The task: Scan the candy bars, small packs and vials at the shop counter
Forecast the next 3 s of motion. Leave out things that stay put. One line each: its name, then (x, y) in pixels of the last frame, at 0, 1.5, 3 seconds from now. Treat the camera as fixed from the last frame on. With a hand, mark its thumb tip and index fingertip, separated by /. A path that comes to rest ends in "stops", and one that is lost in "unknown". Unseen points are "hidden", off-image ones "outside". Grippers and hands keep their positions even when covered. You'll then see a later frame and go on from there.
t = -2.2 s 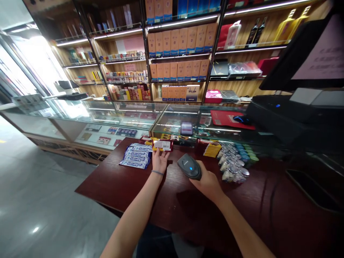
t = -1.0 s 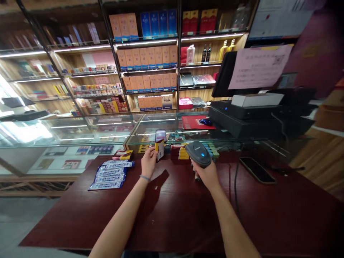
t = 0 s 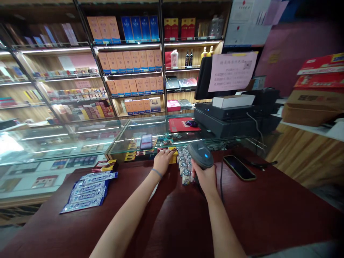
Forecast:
handheld barcode scanner: hidden (160, 171) (150, 183)
yellow and red candy pack: (171, 150) (163, 153) (163, 153)
yellow and red candy pack: hidden (104, 167) (116, 167)
left hand: (172, 156)/(176, 154) (109, 170)/(111, 164) (115, 170)/(113, 169)

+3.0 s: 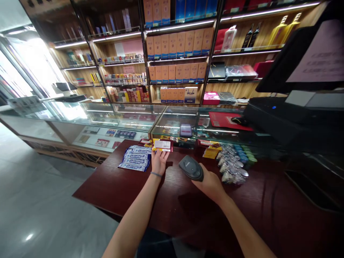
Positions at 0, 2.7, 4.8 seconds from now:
handheld barcode scanner: (191, 168) (243, 157) hidden
yellow and red candy pack: (162, 145) (211, 142) (211, 142)
yellow and red candy pack: hidden (152, 143) (161, 144)
left hand: (160, 148)/(157, 147) (191, 146)/(191, 139) (158, 145)/(158, 145)
right hand: (194, 179)/(194, 170) (230, 159)/(232, 165) unknown

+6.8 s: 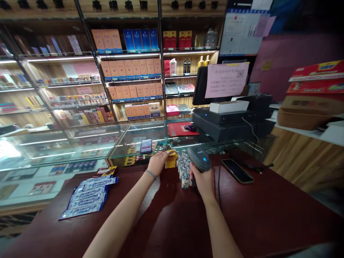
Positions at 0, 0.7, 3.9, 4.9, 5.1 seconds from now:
handheld barcode scanner: (199, 158) (200, 158) (150, 194) (190, 163) (194, 162)
blue and white candy stick: (80, 214) (80, 214) (109, 188) (154, 176) (163, 175)
left hand: (168, 158)/(171, 155) (168, 158)/(173, 155) (123, 185)/(128, 183) (152, 177)/(155, 171) (158, 176)/(161, 173)
right hand: (190, 161)/(194, 165) (190, 162)/(195, 166) (154, 204)/(153, 195) (179, 166)/(183, 173) (182, 164)/(186, 172)

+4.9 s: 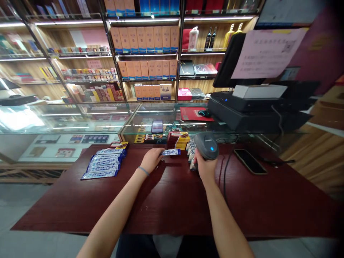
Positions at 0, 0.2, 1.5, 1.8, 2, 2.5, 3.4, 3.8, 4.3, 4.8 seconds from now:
handheld barcode scanner: (206, 146) (210, 145) (187, 151) (170, 162) (163, 167) (163, 166) (171, 160) (173, 158) (175, 157) (164, 167)
blue and white candy stick: (171, 152) (179, 153) (146, 158) stops
blue and white candy stick: (99, 176) (99, 176) (99, 176) (99, 176) (96, 176) (102, 174) (122, 152) (137, 153) stops
left hand: (162, 155)/(165, 150) (168, 156)/(171, 153) (126, 163)/(129, 156) (101, 175)/(105, 169) (101, 176)/(106, 168) (103, 176)/(108, 171) (119, 146)/(119, 144) (135, 145)/(138, 141) (138, 151)/(140, 148) (139, 153)/(143, 147)
right hand: (193, 148)/(196, 155) (197, 146)/(199, 154) (177, 158)/(181, 161) (165, 169)/(169, 161) (161, 175)/(164, 166) (161, 174)/(164, 165) unknown

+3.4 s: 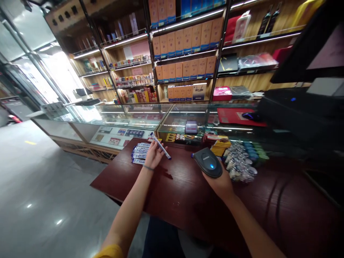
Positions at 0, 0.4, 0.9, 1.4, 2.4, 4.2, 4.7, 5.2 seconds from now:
handheld barcode scanner: (207, 164) (210, 162) (212, 161) (198, 169) (255, 155) (214, 162) (211, 163) (209, 163)
blue and white candy stick: (161, 147) (173, 150) (171, 153) (173, 152) (216, 159) (193, 156) stops
blue and white candy stick: (140, 161) (140, 161) (140, 161) (140, 161) (140, 161) (147, 163) (149, 165) (167, 149)
left hand: (158, 141)/(157, 140) (170, 142)/(173, 139) (173, 148)/(174, 146) (174, 150)/(177, 146) (207, 163)/(210, 155) (146, 165)/(150, 160) (146, 167)/(150, 164) (167, 147)/(169, 146)

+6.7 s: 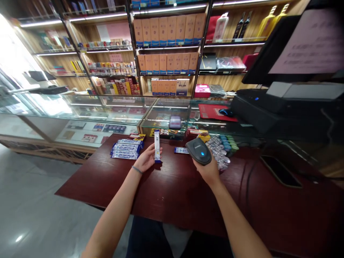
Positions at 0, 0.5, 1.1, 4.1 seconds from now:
handheld barcode scanner: (199, 152) (224, 148) (235, 148) (178, 164)
blue and white candy stick: (157, 146) (187, 152) (196, 153) (190, 155)
blue and white candy stick: (124, 156) (124, 156) (124, 156) (150, 152)
left hand: (158, 149)/(159, 144) (176, 155)/(180, 148) (184, 155)/(190, 150) (150, 148)/(154, 152)
right hand: (193, 158)/(198, 149) (211, 150)/(216, 146) (220, 148)/(223, 152) (181, 173)/(180, 162)

